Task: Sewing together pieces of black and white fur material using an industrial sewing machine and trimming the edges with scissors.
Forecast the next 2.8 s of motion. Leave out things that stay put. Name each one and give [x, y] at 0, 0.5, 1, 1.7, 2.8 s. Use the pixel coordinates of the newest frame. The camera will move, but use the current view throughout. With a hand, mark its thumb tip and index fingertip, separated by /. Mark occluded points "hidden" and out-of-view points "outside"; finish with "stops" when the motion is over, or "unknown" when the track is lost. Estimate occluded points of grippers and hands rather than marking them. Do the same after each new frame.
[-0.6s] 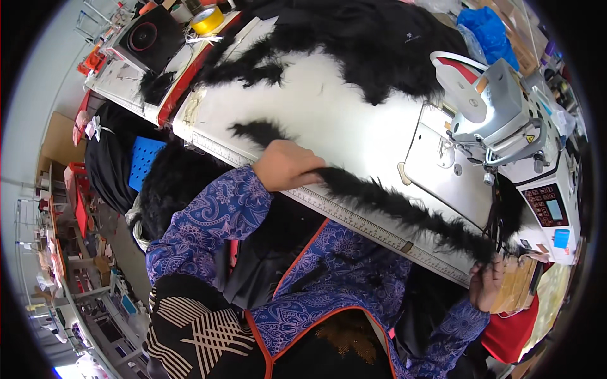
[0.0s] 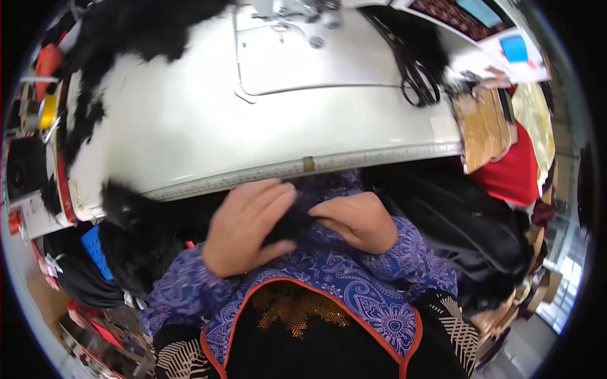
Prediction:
long black fur strip: [289, 224] [328, 194] [301, 188] [247, 195] [295, 74]
left hand: [278, 235]/[283, 194] [305, 208]/[306, 203] [265, 202]/[266, 193] [181, 211]/[178, 201] [256, 90]/[251, 84]
right hand: [328, 219]/[323, 205] [362, 187]/[363, 178] [349, 168]/[353, 162] [362, 166]/[365, 160] [430, 92]/[431, 75]

